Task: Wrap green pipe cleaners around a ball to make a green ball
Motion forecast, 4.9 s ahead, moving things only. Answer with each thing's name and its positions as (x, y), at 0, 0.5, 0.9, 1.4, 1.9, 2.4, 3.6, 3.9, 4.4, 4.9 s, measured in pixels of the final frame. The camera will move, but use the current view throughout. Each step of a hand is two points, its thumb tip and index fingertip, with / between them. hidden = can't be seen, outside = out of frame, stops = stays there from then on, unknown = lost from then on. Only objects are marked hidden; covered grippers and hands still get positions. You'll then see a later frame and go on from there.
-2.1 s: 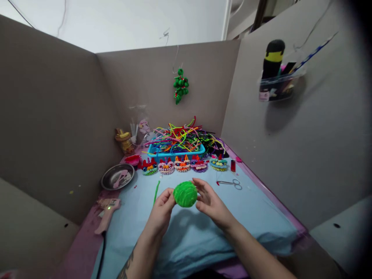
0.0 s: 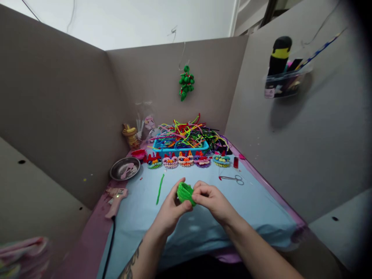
green pipe-cleaner ball (hollow dome): (185, 194) (186, 195) (187, 194) (185, 190) (188, 186) (185, 188) (189, 189) (185, 190) (190, 193) (191, 189)
left hand: (192, 201)/(184, 179) (197, 206)/(184, 177) (195, 205)/(184, 175) (194, 200)/(183, 176) (193, 195)/(181, 174) (193, 196)/(183, 176) (193, 200)/(185, 176) (191, 197)/(182, 176) (198, 204)/(187, 177) (193, 203)/(173, 173)
right hand: (191, 196)/(195, 204) (192, 193)/(196, 202) (193, 191)/(196, 199) (194, 195)/(191, 194) (195, 193)/(195, 197) (193, 195)/(193, 198) (196, 190)/(196, 195) (195, 196)/(193, 198) (199, 192)/(199, 199) (201, 189)/(200, 195)

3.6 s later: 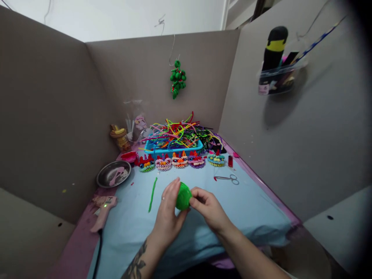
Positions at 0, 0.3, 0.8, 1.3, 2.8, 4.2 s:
green pipe-cleaner ball (hollow dome): (183, 196) (179, 198) (184, 201) (185, 196) (178, 198) (174, 198)
left hand: (187, 208)/(178, 183) (185, 205)/(175, 182) (193, 214)/(181, 183) (187, 212)/(165, 179) (175, 206)/(172, 187) (180, 212)/(168, 183)
right hand: (190, 198)/(191, 203) (189, 205)/(188, 206) (193, 200)/(194, 207) (195, 196)/(195, 202) (192, 193)/(191, 191) (187, 197)/(184, 190)

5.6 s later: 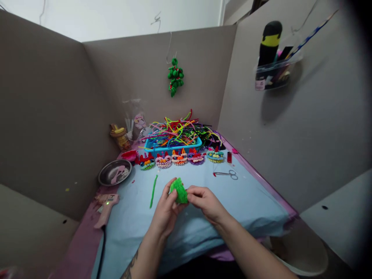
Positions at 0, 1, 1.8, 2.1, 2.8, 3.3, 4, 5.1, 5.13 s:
green pipe-cleaner ball (hollow dome): (178, 191) (183, 198) (182, 187) (184, 187) (193, 179) (190, 184) (188, 188) (185, 189) (185, 189)
left hand: (177, 189)/(176, 180) (179, 195)/(177, 187) (177, 185)/(174, 178) (181, 190)/(177, 178) (181, 183)/(182, 178) (185, 186)/(184, 190) (183, 187)/(182, 194) (179, 189)/(178, 195) (179, 189)/(179, 195)
right hand: (186, 195)/(184, 200) (191, 192)/(189, 188) (189, 193)/(187, 175) (183, 198)/(187, 173) (191, 187)/(193, 171) (190, 193)/(190, 175) (188, 198)/(188, 177) (192, 199)/(187, 176) (191, 202)/(187, 176)

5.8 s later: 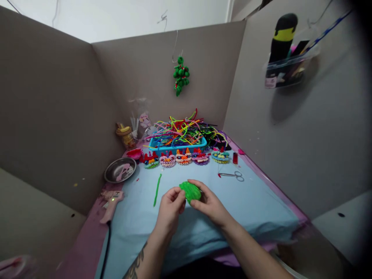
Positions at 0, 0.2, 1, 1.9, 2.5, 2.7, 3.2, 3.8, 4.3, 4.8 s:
left hand: (186, 191)/(184, 195) (184, 191)/(185, 195) (183, 190)/(184, 190) (183, 192)/(184, 190) (184, 193)/(186, 190) (185, 196)/(188, 193) (187, 195)/(190, 194) (180, 190)/(183, 187) (179, 189)/(182, 187) (195, 216)/(187, 184)
right hand: (191, 202)/(189, 182) (191, 199)/(190, 179) (189, 207)/(185, 182) (193, 208)/(188, 178) (186, 212)/(184, 183) (184, 210)/(186, 178) (187, 212)/(187, 178) (198, 191)/(194, 180) (197, 190)/(193, 184) (196, 198)/(195, 181)

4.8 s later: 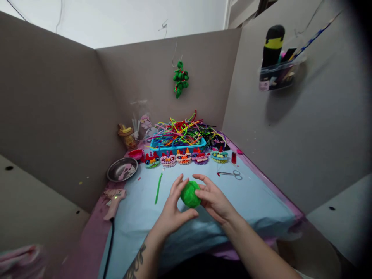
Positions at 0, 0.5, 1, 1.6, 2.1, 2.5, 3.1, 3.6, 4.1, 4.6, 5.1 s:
green pipe-cleaner ball (hollow dome): (190, 194) (190, 197) (189, 195) (188, 193) (191, 198) (187, 192) (192, 190) (190, 192) (189, 188) (185, 178) (185, 178)
left hand: (195, 210)/(187, 181) (197, 209)/(196, 188) (196, 204)/(192, 185) (193, 201)/(189, 182) (198, 210)/(195, 187) (191, 195)/(186, 179) (196, 194)/(190, 179) (195, 191)/(190, 179) (194, 195)/(186, 174) (172, 188)/(169, 173) (167, 178)/(169, 175)
right hand: (196, 193)/(195, 178) (194, 200)/(193, 180) (195, 195)/(195, 177) (197, 193)/(197, 177) (198, 198)/(196, 181) (198, 192)/(198, 189) (198, 190)/(200, 198) (198, 190)/(197, 195) (197, 188)/(196, 190) (205, 178)/(201, 177) (176, 179)/(175, 178)

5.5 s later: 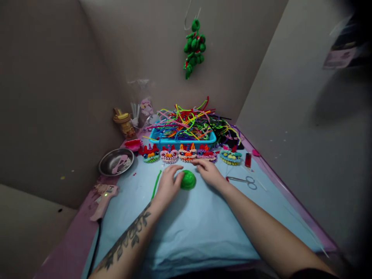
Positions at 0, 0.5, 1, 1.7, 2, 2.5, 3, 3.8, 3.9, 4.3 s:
left hand: (183, 174)/(187, 169) (201, 181)/(201, 181) (196, 181)/(191, 164) (175, 182)/(176, 165) (174, 183)/(170, 161) (168, 183)/(166, 169) (170, 182)/(175, 166) (164, 183)/(169, 171) stops
right hand: (199, 164)/(193, 161) (205, 161)/(200, 161) (205, 164)/(198, 162) (198, 175)/(187, 168) (188, 179)/(181, 168) (182, 189)/(176, 172) (186, 187)/(180, 168) (183, 176)/(180, 167) (176, 178)/(177, 171) (179, 182)/(181, 166)

